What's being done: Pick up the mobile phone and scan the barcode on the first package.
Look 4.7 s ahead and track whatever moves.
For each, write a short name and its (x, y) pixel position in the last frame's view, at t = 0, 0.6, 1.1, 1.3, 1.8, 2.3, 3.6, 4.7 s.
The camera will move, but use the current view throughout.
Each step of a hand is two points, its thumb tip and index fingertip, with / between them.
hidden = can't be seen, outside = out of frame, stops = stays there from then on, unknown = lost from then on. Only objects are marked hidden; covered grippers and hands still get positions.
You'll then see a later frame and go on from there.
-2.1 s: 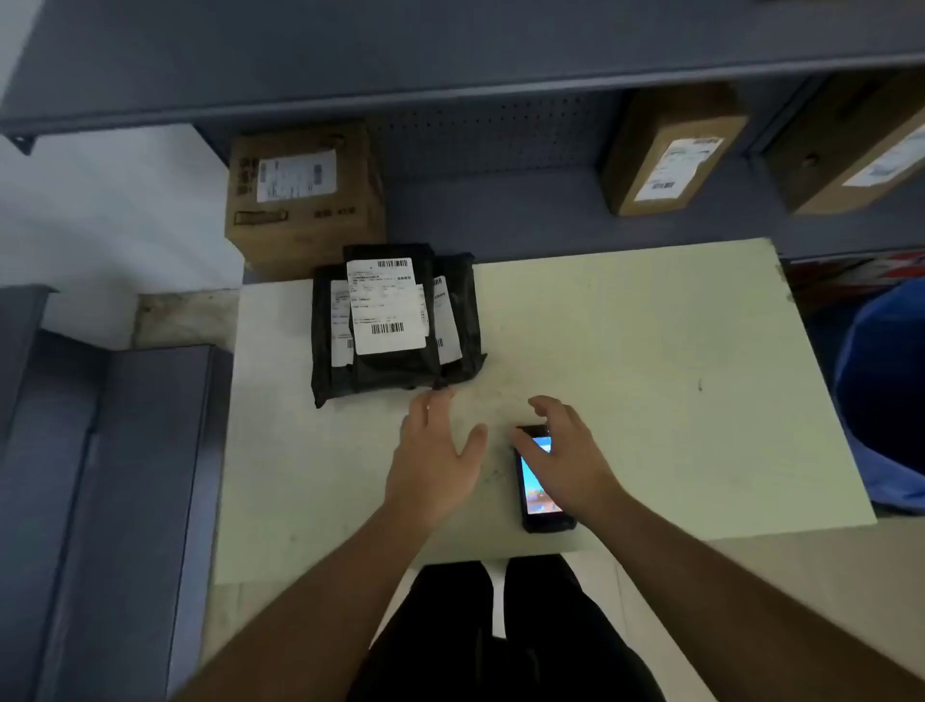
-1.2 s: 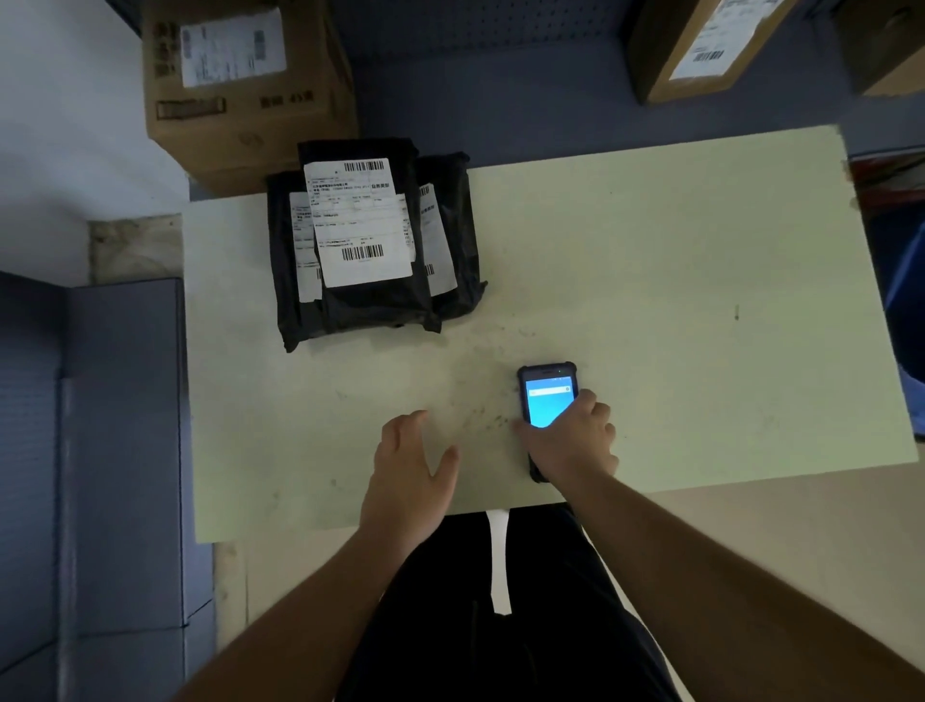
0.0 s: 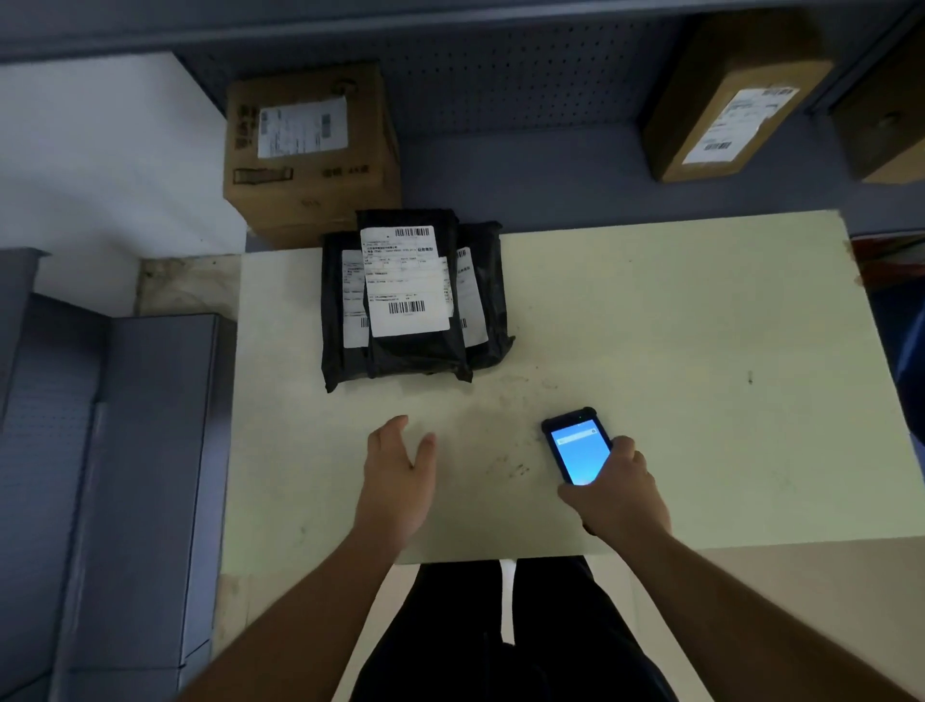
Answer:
black mobile phone: (587, 466) (602, 462) (606, 472) (607, 473) (580, 444) (572, 457) (630, 456) (798, 429)
black package with white label: (412, 294) (409, 290) (414, 290) (419, 289) (434, 315) (449, 319) (494, 321) (648, 303)
left hand: (428, 432)/(405, 416) (407, 336)/(376, 343) (424, 339)/(407, 338) (423, 349)/(411, 341) (440, 384)/(429, 370) (456, 417)/(430, 376) (499, 414)/(473, 380) (642, 365)/(638, 350)
right hand: (560, 490)/(606, 453) (577, 489)/(618, 454) (585, 496)/(623, 469) (585, 498)/(624, 475) (553, 468)/(589, 431) (538, 484)/(580, 444) (593, 480)/(626, 445) (759, 446)/(771, 422)

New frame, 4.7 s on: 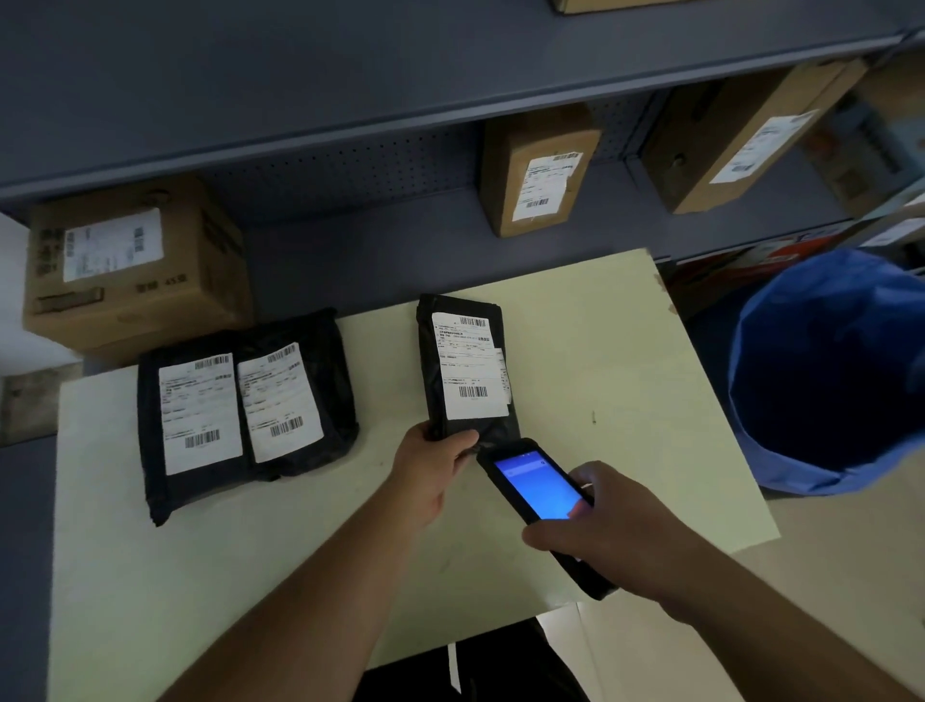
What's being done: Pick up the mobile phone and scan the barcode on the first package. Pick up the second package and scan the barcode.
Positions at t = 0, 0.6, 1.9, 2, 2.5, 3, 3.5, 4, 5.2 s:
black mobile phone: (554, 512) (587, 488) (509, 493) (481, 502) (347, 537) (289, 551) (278, 550) (293, 544) (270, 553)
black package with white label: (470, 375) (525, 338) (564, 333) stops
black package with white label: (195, 424) (195, 424) (195, 424) (195, 424) (195, 424) (195, 424) (201, 415) (206, 411) (145, 398)
left hand: (473, 438)/(466, 424) (543, 393)/(514, 382) (464, 396)/(436, 382) (435, 402)/(410, 387) (286, 452)/(264, 436) (167, 463)/(141, 455) (214, 462)/(174, 470) (232, 459)/(178, 475) (153, 476)/(146, 469)
right hand: (525, 535)/(556, 495) (570, 496)/(593, 463) (484, 510)/(516, 468) (455, 521)/(489, 472) (314, 565)/(357, 508) (250, 586)/(305, 512) (235, 578)/(298, 512) (255, 570)/(314, 504) (233, 592)/(283, 534)

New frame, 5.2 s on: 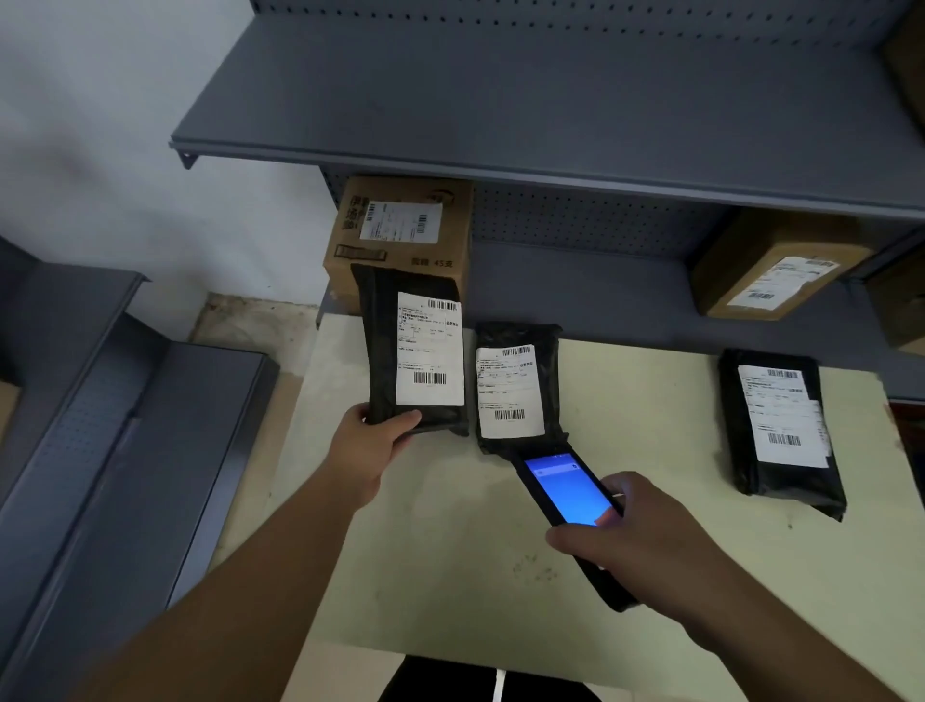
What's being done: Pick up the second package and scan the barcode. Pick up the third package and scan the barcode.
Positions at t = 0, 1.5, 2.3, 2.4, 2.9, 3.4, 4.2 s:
black mobile phone: (580, 518) (577, 506) (677, 521) (697, 527) (792, 548) (848, 567) (873, 587)
black package with white label: (415, 350) (481, 358) (570, 371) (588, 375) (657, 399) (683, 407) (731, 410)
left hand: (416, 416)/(396, 408) (479, 448)/(449, 414) (558, 448)/(530, 425) (578, 451)/(547, 428) (644, 462)/(620, 451) (668, 462)/(632, 442) (707, 463)/(685, 448)
right hand: (549, 538)/(584, 507) (541, 519)/(583, 505) (648, 536)/(677, 519) (670, 539)/(697, 525) (770, 556)/(789, 550) (828, 568)/(846, 569) (852, 585)/(873, 590)

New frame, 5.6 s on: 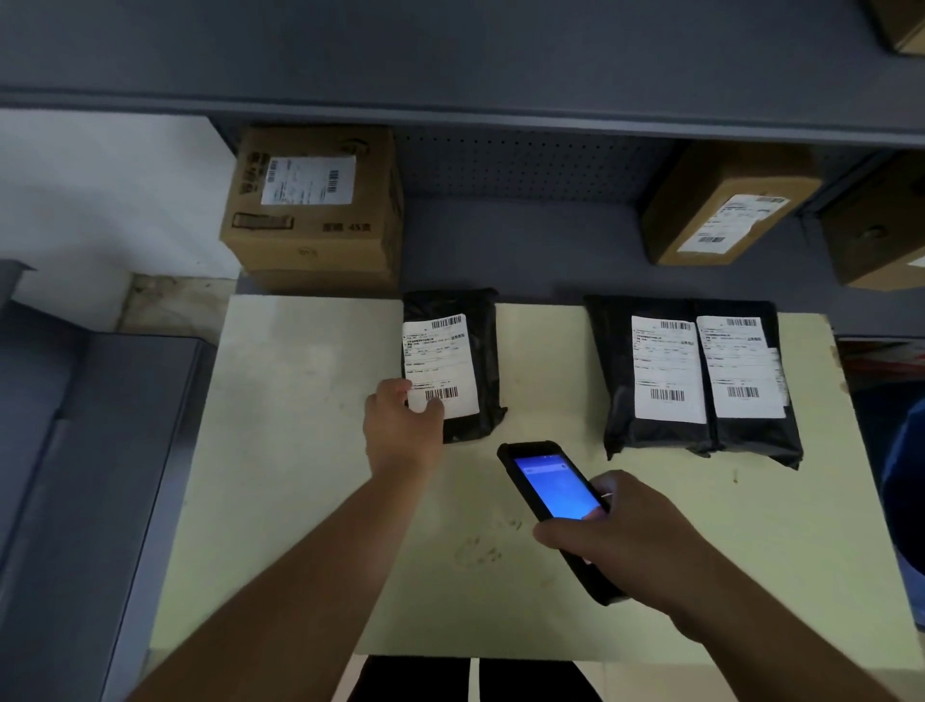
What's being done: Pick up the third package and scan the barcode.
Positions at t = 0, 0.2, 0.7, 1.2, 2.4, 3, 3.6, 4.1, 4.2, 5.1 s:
black mobile phone: (567, 515) (558, 515) (574, 524) (586, 521) (542, 548) (518, 547) (520, 548) (543, 552) (558, 551) (762, 578)
black package with white label: (451, 365) (451, 365) (450, 362) (459, 361) (440, 377) (445, 378) (445, 382) (453, 380) (464, 378) (647, 371)
left hand: (433, 399)/(409, 384) (443, 406)/(399, 395) (477, 405)/(410, 403) (482, 406)/(418, 390) (437, 445)/(418, 417) (433, 449)/(412, 416) (432, 452)/(411, 421) (452, 451)/(428, 421) (465, 449)/(438, 419) (661, 434)/(618, 407)
right hand: (537, 530)/(574, 510) (527, 531)/(565, 513) (546, 536)/(583, 518) (561, 534)/(595, 520) (509, 572)/(554, 540) (485, 569)/(534, 540) (483, 569)/(533, 542) (513, 570)/(553, 546) (527, 569)/(565, 545) (736, 588)/(763, 575)

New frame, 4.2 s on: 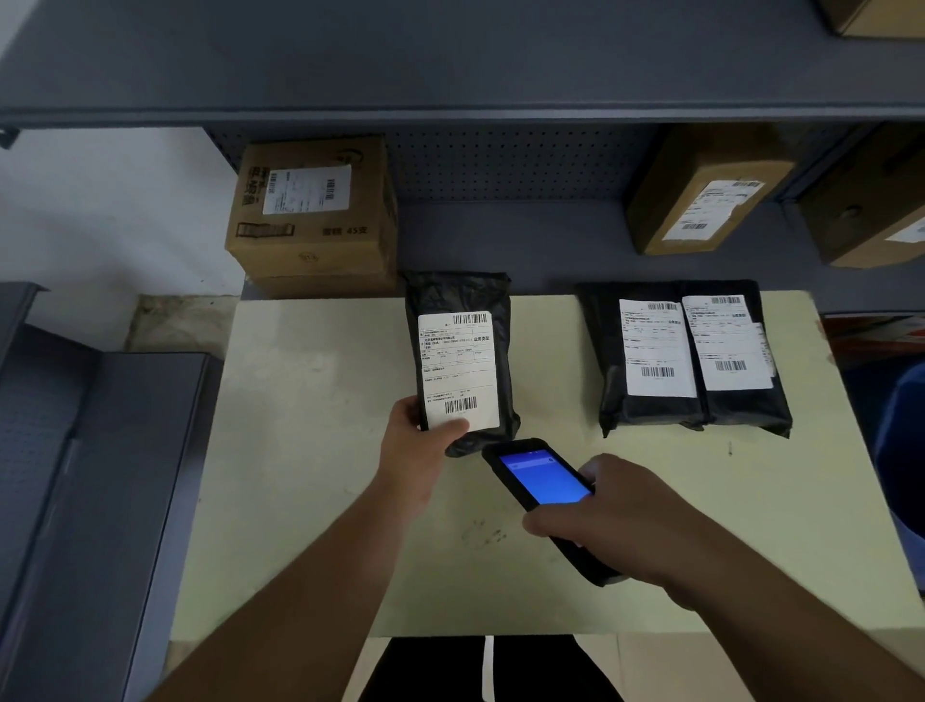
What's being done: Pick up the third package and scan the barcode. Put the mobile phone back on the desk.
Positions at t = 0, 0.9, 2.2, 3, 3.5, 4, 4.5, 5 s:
black mobile phone: (556, 507) (768, 523) (825, 541) (678, 535) (564, 537) (539, 541) (528, 544) (522, 548)
black package with white label: (462, 363) (640, 348) (714, 344) (706, 348) stops
left hand: (466, 428)/(440, 404) (652, 404)/(611, 383) (727, 393)/(699, 378) (585, 400)/(551, 381) (487, 429)/(458, 413) (457, 460)/(432, 439) (448, 462)/(425, 441) (434, 473)/(417, 448)
right hand: (527, 522)/(563, 503) (724, 531)/(752, 523) (790, 551)/(804, 547) (649, 550)/(681, 534) (536, 554)/(578, 532) (509, 550)/(555, 540) (495, 552)/(543, 541) (494, 555)/(548, 535)

